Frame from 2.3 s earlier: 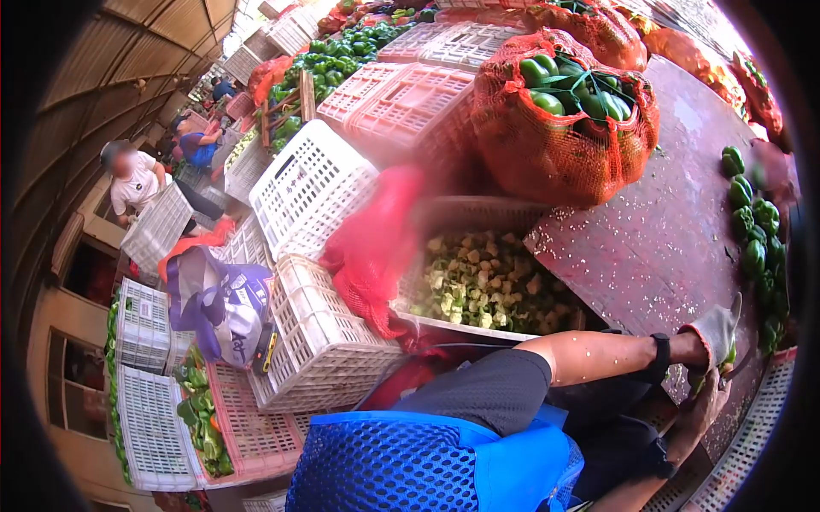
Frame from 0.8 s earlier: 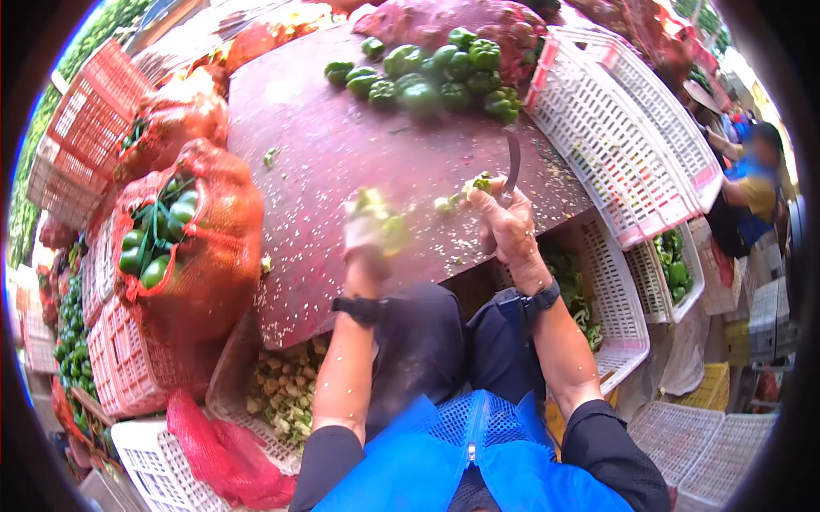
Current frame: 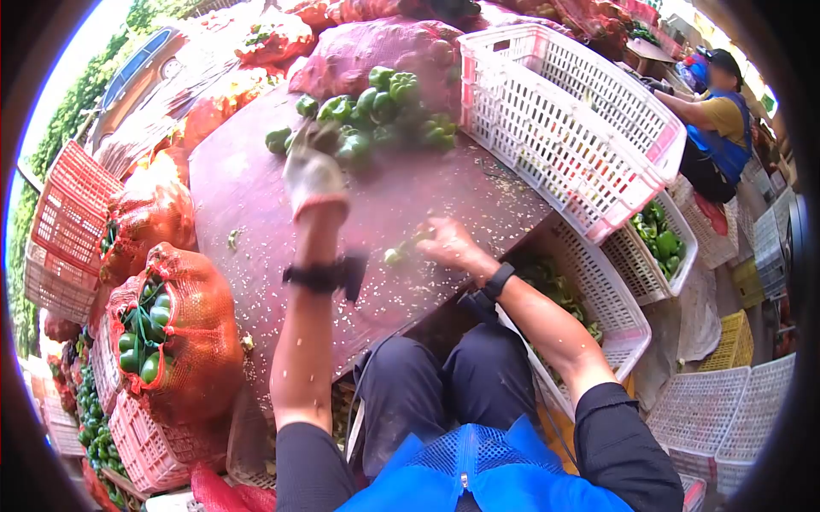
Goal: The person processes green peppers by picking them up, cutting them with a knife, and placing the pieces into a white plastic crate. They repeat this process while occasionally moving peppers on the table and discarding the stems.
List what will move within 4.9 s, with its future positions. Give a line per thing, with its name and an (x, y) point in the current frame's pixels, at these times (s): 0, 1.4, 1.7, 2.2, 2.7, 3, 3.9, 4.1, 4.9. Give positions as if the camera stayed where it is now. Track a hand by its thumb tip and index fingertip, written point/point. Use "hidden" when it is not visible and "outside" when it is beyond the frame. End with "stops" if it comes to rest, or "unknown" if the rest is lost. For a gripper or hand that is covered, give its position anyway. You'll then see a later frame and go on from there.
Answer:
curved knife: hidden (436, 141) (454, 189) (432, 264) hidden hidden (601, 276) (560, 268) (585, 232)
green pepper: (320, 137) (411, 170) (390, 194) (372, 187) (483, 251) (520, 252) (527, 255) (526, 259) (512, 264)
left hand: (314, 135)/(320, 122) (414, 185)/(411, 156) (403, 205)/(371, 163) (337, 164)/(360, 163) (428, 212)/(433, 193) (509, 257)/(514, 233) (519, 258)/(524, 244) (494, 272)/(505, 251) (517, 265)/(508, 263)
right hand: (416, 244)/(421, 231) (415, 190)/(414, 156) (451, 209)/(445, 214) (443, 287)/(450, 278) (519, 277)/(519, 214) (527, 280)/(531, 233) (575, 285)/(589, 250) (548, 275)/(549, 255) (563, 244)/(573, 232)

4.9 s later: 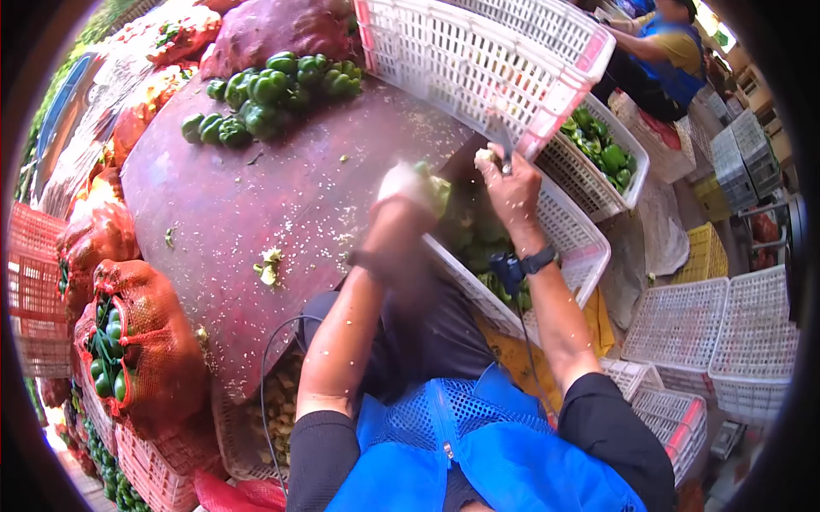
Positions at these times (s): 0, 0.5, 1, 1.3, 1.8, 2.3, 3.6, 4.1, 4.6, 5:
curved knife: (505, 145) (440, 137) (352, 92) (335, 105) (327, 116) hidden (378, 144) (454, 134) (530, 170) (433, 170)
green pepper: (433, 192) (421, 138) hidden hidden hidden hidden hidden hidden hidden hidden
green pepper: (263, 120) (263, 120) (263, 120) (266, 116) (321, 138) (327, 163) (357, 167) (394, 175) (408, 165) (426, 181)
left hand: (439, 192)/(430, 192) (422, 152)/(412, 142) (243, 183)/(250, 184) (254, 113)/(256, 107) (306, 149)/(302, 116) (323, 160)/(314, 142) (341, 172)/(326, 153) (381, 166)/(382, 163) (390, 144)/(406, 157) (426, 205)/(431, 191)
right hand: (482, 160)/(491, 147) (426, 180)/(419, 154) (343, 117)/(352, 101) (328, 126)/(338, 113) (315, 145)/(322, 126) (331, 182)/(332, 126) (347, 191)/(345, 148) (419, 166)/(405, 153) (500, 200)/(520, 158) (430, 203)/(419, 175)

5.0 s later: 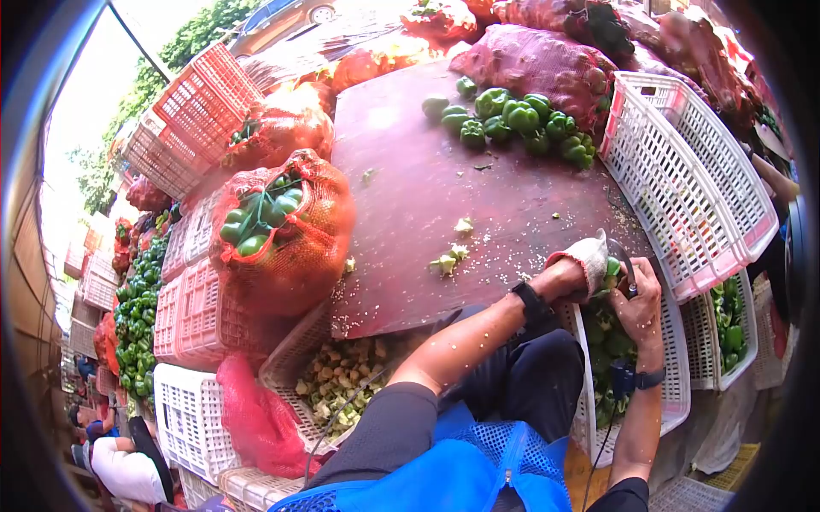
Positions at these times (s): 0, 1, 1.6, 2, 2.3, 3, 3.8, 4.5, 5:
curved knife: (628, 268) (581, 198) (570, 171) (562, 154) (567, 171) (581, 229) hidden hidden (641, 307)
green pepper: (521, 116) (521, 116) (513, 112) (535, 172) (553, 223) (544, 216) (573, 241) (592, 266) (598, 287)
left hand: (603, 290)/(611, 282) (520, 218)/(525, 211) (447, 206)/(454, 197) (505, 183)/(507, 151) (539, 224)/(550, 196) (534, 233)/(551, 215) (560, 240)/(564, 212) (586, 259)/(588, 248) (598, 281)/(604, 263)
right hand: (612, 290)/(617, 265) (562, 219)/(563, 193) (517, 131)/(517, 100) (554, 158)/(539, 167) (572, 202)/(551, 205) (586, 240)/(577, 251) (576, 248)/(574, 222) (618, 281)/(610, 254) (621, 310)/(646, 268)

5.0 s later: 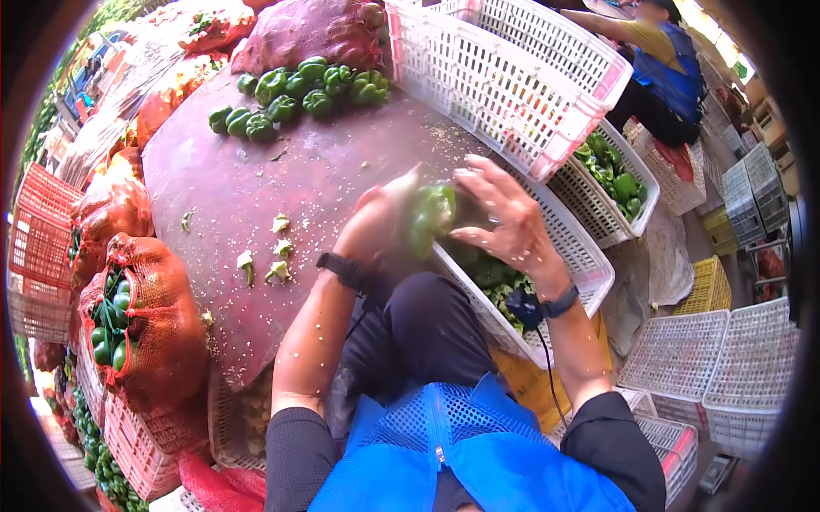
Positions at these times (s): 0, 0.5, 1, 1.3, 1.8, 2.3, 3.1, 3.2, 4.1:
curved knife: (484, 215) (451, 191) (464, 181) (477, 164) (555, 148) (370, 150) (395, 158) (392, 153) (388, 205)
green pepper: (432, 215) (429, 207) (440, 183) (458, 171) (495, 202) hidden hidden hidden hidden
green pepper: (260, 127) (260, 127) (260, 127) (260, 127) (260, 127) (260, 127) (273, 135) (273, 148) (324, 172)
left hand: (427, 210)/(427, 188) (442, 221)/(443, 200) (448, 190)/(443, 186) (460, 183)/(450, 177) (475, 184)/(471, 180) (301, 190)/(297, 178) (278, 139)/(277, 135) (280, 148)/(279, 135) (328, 159)/(327, 145)
right hand: (463, 229)/(468, 173) (448, 216)/(441, 174) (455, 197)/(453, 174) (463, 178)/(467, 163) (522, 168)/(533, 148) (366, 178)/(365, 159) (386, 181)/(389, 170) (381, 175)/(384, 172) (400, 215)/(404, 223)

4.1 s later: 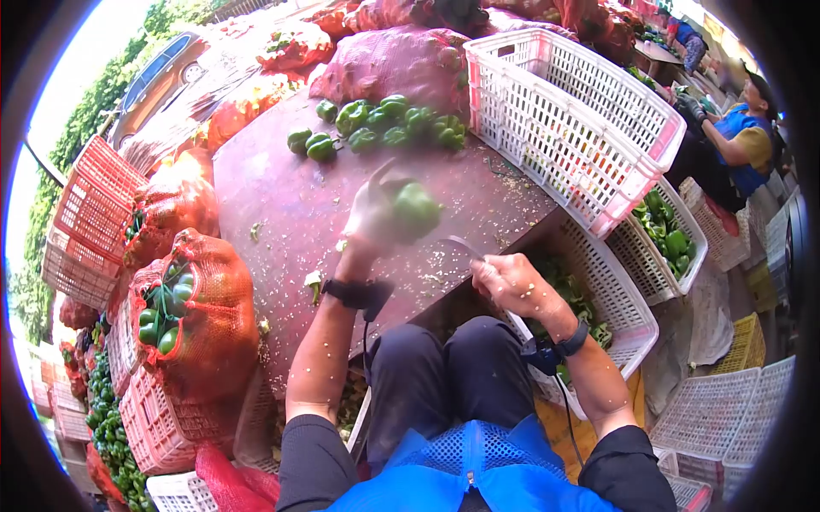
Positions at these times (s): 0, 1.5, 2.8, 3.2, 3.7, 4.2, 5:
curved knife: (466, 250) (588, 227) (547, 222) (610, 206) (510, 147) (444, 119) (464, 229)
green pepper: (413, 211) (514, 240) (530, 236) (547, 253) hidden hidden hidden
green pepper: (447, 133) (447, 133) (447, 133) (447, 133) (447, 133) (443, 129) (447, 197)
left hand: (418, 199)/(416, 187) (497, 218)/(506, 217) (516, 260)/(510, 255) (527, 228)/(522, 229) (279, 229)/(299, 228) (308, 227)/(312, 219) (446, 201)/(446, 186)
right hand: (477, 260)/(478, 267) (551, 237)/(540, 224) (536, 234)/(539, 225) (577, 220)/(588, 204) (422, 204)/(417, 187) (434, 143)/(444, 130) (458, 230)/(455, 210)

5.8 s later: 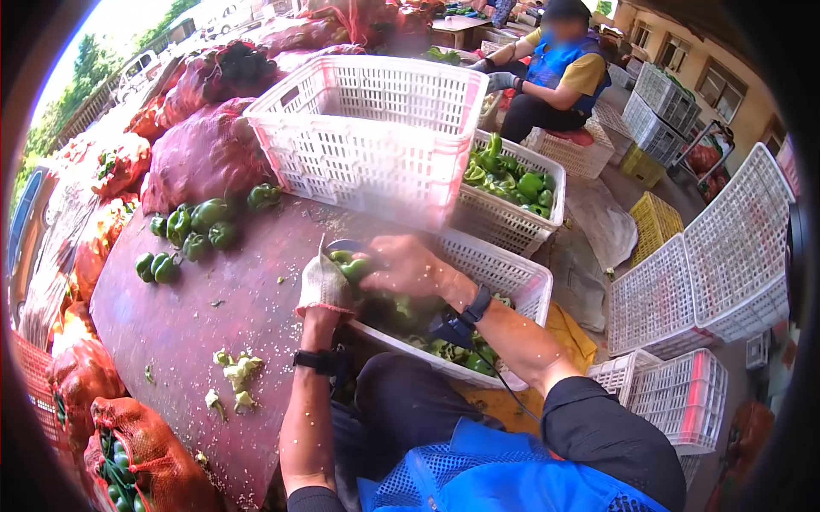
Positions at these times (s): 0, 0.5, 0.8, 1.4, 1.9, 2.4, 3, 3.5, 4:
curved knife: (356, 247) (375, 250) (386, 252) (410, 256) hidden hidden (291, 260) (313, 259) hidden
green pepper: (352, 269) (376, 264) (349, 246) (387, 261) (393, 256) (429, 293) hidden hidden hidden
green pepper: (223, 234) (223, 234) (223, 234) (223, 234) (223, 234) (223, 234) (223, 234) (220, 237) (261, 267)
left hand: (354, 281)/(344, 259) (333, 240)/(356, 239) (318, 231)/(339, 227) (388, 269)/(386, 263) (380, 296)/(376, 279) (384, 228)/(392, 234) (209, 285)/(211, 285) (221, 223)/(221, 230) (259, 269)/(258, 253)
right hand: (367, 285)/(364, 259) (391, 263)/(386, 248) (427, 242)/(424, 235) (400, 275)/(387, 243) (404, 252)/(399, 233) (419, 229)/(418, 214) (295, 282)/(294, 270) (315, 280)/(315, 270) (314, 257)/(317, 275)

